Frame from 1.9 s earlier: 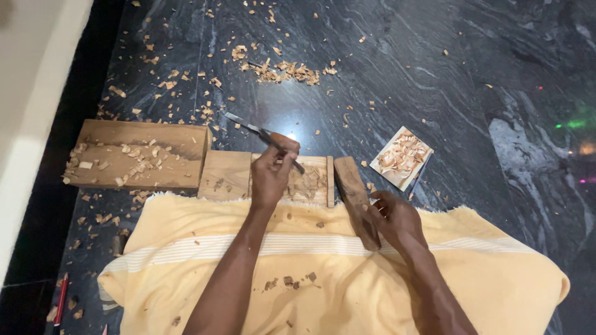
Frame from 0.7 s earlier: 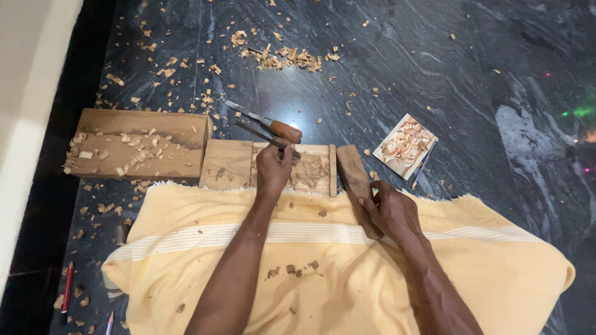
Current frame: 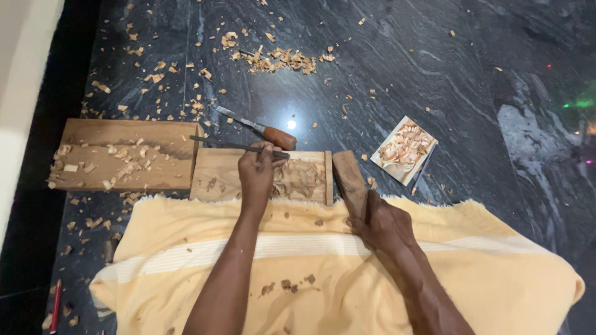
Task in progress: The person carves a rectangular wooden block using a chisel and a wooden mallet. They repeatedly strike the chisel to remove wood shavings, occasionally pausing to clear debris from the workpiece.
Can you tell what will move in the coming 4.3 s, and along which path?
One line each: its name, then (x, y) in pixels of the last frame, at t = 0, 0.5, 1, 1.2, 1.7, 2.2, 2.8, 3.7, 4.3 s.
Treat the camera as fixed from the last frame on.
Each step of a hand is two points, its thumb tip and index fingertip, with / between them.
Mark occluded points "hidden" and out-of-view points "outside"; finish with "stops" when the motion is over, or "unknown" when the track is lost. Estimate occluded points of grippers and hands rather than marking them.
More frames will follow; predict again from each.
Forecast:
thin dark metal chisel: (242, 147) (241, 149) (263, 159) (258, 154) (267, 149) (265, 147) (274, 151) (254, 151) (245, 154)
wooden block mallet: (353, 192) (353, 190) (352, 191) (350, 194) (351, 197) (364, 182) (271, 126) (382, 173) (366, 202)
left hand: (269, 145)/(274, 144) (272, 150)/(273, 148) (280, 157)/(283, 159) (282, 157)/(285, 158) (285, 158)/(285, 157) (286, 160)/(286, 151) (292, 160)/(290, 153) (281, 152)/(285, 156) (272, 154)/(276, 156)
right hand: (349, 220)/(368, 200) (348, 221)/(369, 191) (346, 220)/(367, 197) (345, 220)/(365, 197) (341, 225)/(369, 188) (359, 211)/(373, 187) (321, 118)/(293, 93) (365, 211)/(390, 178) (354, 222)/(357, 214)

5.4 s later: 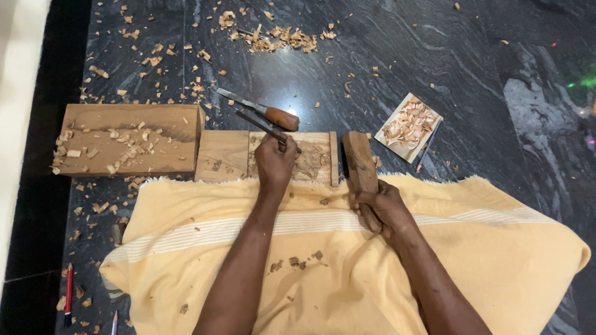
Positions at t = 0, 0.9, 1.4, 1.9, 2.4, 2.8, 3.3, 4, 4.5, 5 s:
thin dark metal chisel: (266, 129) (274, 144) (282, 146) (288, 148) (252, 128) (243, 122) (214, 125) (251, 136) (257, 135) (269, 137)
wooden block mallet: (362, 177) (363, 174) (430, 87) (293, 79) (375, 155) (336, 137) (340, 139) stops
left hand: (292, 136)/(292, 144) (303, 143)/(301, 141) (305, 145)/(302, 142) (303, 150)/(301, 146) (281, 132)/(284, 126) (235, 135)/(233, 124) (227, 127)/(235, 119) (274, 141)/(281, 138) (280, 141)/(286, 142) (286, 145)/(289, 145)
right hand: (356, 196)/(356, 189) (359, 196)/(359, 184) (386, 144)/(440, 104) (343, 121)/(338, 72) (357, 184)/(368, 167) (321, 171)/(342, 152) stops

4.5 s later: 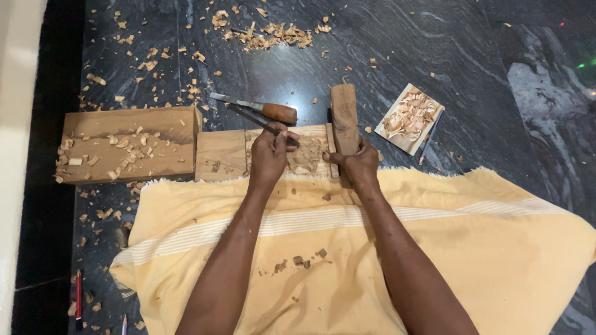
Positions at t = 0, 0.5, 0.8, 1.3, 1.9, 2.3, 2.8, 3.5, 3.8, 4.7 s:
thin dark metal chisel: (263, 125) (274, 126) (283, 125) (285, 125) (269, 126) (270, 131) (272, 131) (293, 140) (292, 139) (278, 135)
wooden block mallet: (346, 128) (345, 128) (351, 68) (265, 62) (352, 140) (348, 139) (348, 140) (296, 66) (289, 96) (421, 135)
left hand: (284, 130)/(291, 131) (290, 133)/(294, 134) (298, 134)/(298, 134) (298, 134)/(299, 133) (288, 129)/(290, 127) (289, 135)/(291, 135) (291, 135)/(293, 135) (309, 144)/(307, 140) (306, 144)/(304, 139) (296, 137)/(301, 134)
right hand: (327, 157)/(346, 142) (327, 157)/(345, 143) (338, 120)/(369, 97) (322, 74)/(318, 50) (340, 174)/(351, 158) (331, 170)/(344, 159) (331, 172)/(344, 160) (335, 107)/(357, 76) (340, 102)/(340, 85) (386, 168)/(406, 159)

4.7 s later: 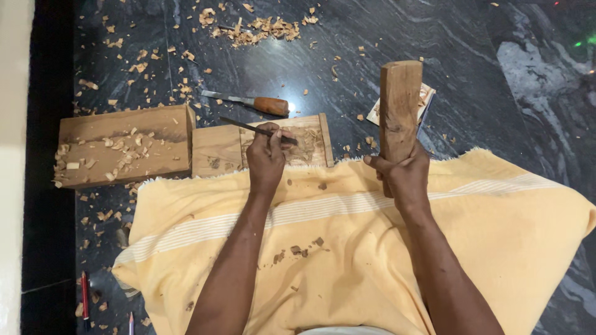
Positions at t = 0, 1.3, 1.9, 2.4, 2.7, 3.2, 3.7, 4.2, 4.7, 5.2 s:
thin dark metal chisel: (259, 131) (271, 130) (252, 126) (270, 127) (272, 127) (279, 130) (284, 129) (288, 132) (252, 122) (268, 128)
wooden block mallet: (399, 121) (256, 87) (363, 94) (391, 125) (389, 125) (387, 127) (369, 90) (306, 97) (408, 118) (413, 117)
left hand: (277, 132)/(282, 129) (285, 133)/(290, 131) (276, 129)/(279, 124) (288, 131)/(289, 130) (290, 131)/(290, 129) (291, 133)/(291, 128) (298, 137)/(294, 129) (298, 139)/(295, 136) (274, 126)/(277, 125) (286, 132)/(288, 128)
right hand: (368, 156)/(387, 145) (319, 82)/(323, 67) (362, 145)/(383, 119) (367, 165)/(385, 153) (366, 166)/(384, 152) (366, 167)/(383, 153) (369, 139)/(401, 118) (346, 113)/(352, 98) (382, 158)/(405, 140) (380, 160)/(400, 151)

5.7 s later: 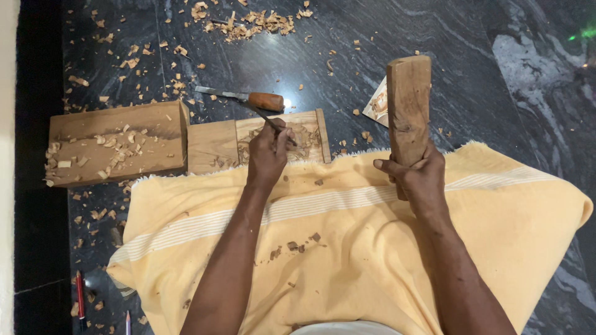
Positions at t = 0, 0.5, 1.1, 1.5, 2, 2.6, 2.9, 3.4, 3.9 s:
thin dark metal chisel: (273, 125) (292, 131) (247, 120) (273, 124) (276, 124) (288, 133) (256, 131) (203, 128) (176, 130)
wooden block mallet: (410, 117) (376, 80) (400, 102) (420, 113) (411, 114) (393, 96) (308, 135) (384, 109) (330, 121)
left hand: (288, 131)/(288, 126) (301, 136)/(295, 134) (275, 125)/(276, 123) (292, 129)/(291, 127) (294, 129)/(293, 129) (300, 137)/(296, 135) (300, 145)/(297, 141) (229, 122)/(231, 118) (199, 118)/(202, 113)
right hand: (378, 161)/(398, 151) (369, 130)/(395, 111) (387, 151)/(411, 124) (390, 158)/(411, 138) (385, 160)/(406, 134) (386, 146)/(416, 124) (364, 131)/(365, 112) (362, 152)/(380, 130) (327, 154)/(334, 142)

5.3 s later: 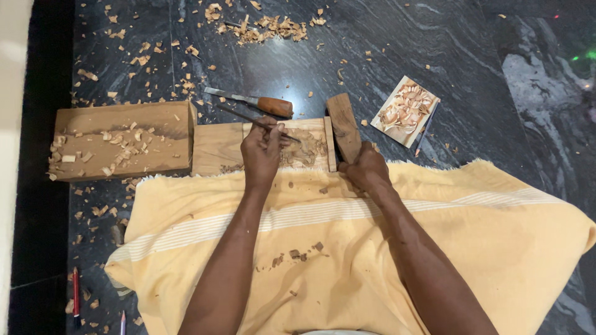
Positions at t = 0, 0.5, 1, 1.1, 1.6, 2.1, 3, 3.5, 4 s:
thin dark metal chisel: (258, 123) (265, 123) (277, 129) (281, 128) (277, 116) (291, 117) (253, 119) (269, 124) (271, 124)
wooden block mallet: (346, 131) (345, 132) (346, 133) (345, 133) (418, 61) (300, 75) (396, 95) (404, 125) (398, 129)
left hand: (280, 125)/(281, 123) (285, 126)/(284, 125) (291, 130)/(289, 132) (295, 132)/(291, 133) (295, 124)/(291, 119) (301, 131)/(294, 110) (279, 123)/(279, 117) (288, 128)/(288, 123) (288, 129)/(289, 126)
right hand: (339, 168)/(358, 156) (340, 169)/(359, 156) (340, 170)/(359, 156) (340, 168)/(359, 153) (378, 109)/(424, 78) (354, 102)/(350, 57) (392, 151)/(414, 120) (393, 174)/(416, 146) (389, 177)/(411, 147)

